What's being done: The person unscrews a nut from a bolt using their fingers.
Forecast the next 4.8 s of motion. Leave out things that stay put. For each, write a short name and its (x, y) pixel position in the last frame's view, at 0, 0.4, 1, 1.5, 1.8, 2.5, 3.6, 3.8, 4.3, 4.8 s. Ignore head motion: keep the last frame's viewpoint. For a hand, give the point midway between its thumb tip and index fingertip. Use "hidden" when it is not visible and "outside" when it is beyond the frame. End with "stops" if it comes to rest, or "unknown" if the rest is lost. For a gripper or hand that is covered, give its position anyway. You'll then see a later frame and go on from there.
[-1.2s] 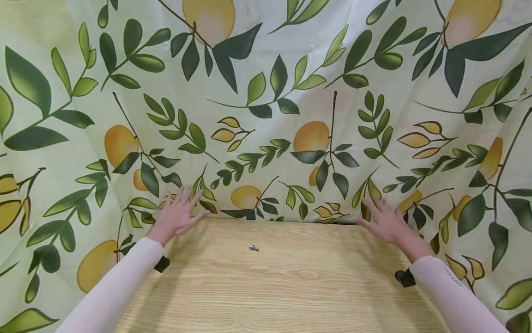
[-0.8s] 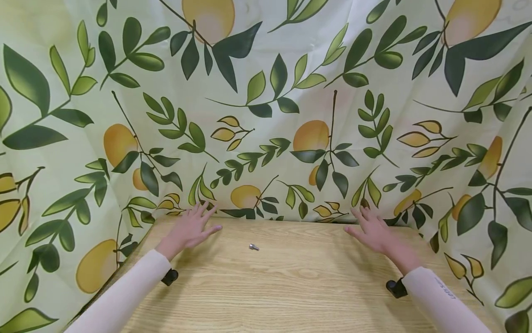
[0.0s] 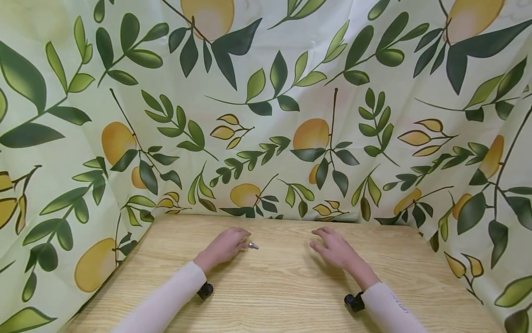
small silver bolt: (254, 246) (254, 246) (263, 252) (277, 254) stops
small silver nut: (252, 245) (256, 248) (262, 251) (275, 254) stops
left hand: (250, 242) (254, 250) (264, 255) (277, 257) (281, 257) (285, 259) (281, 259) stops
right hand: (315, 239) (306, 242) (296, 247) (288, 242) (283, 248) (285, 261) (281, 259) stops

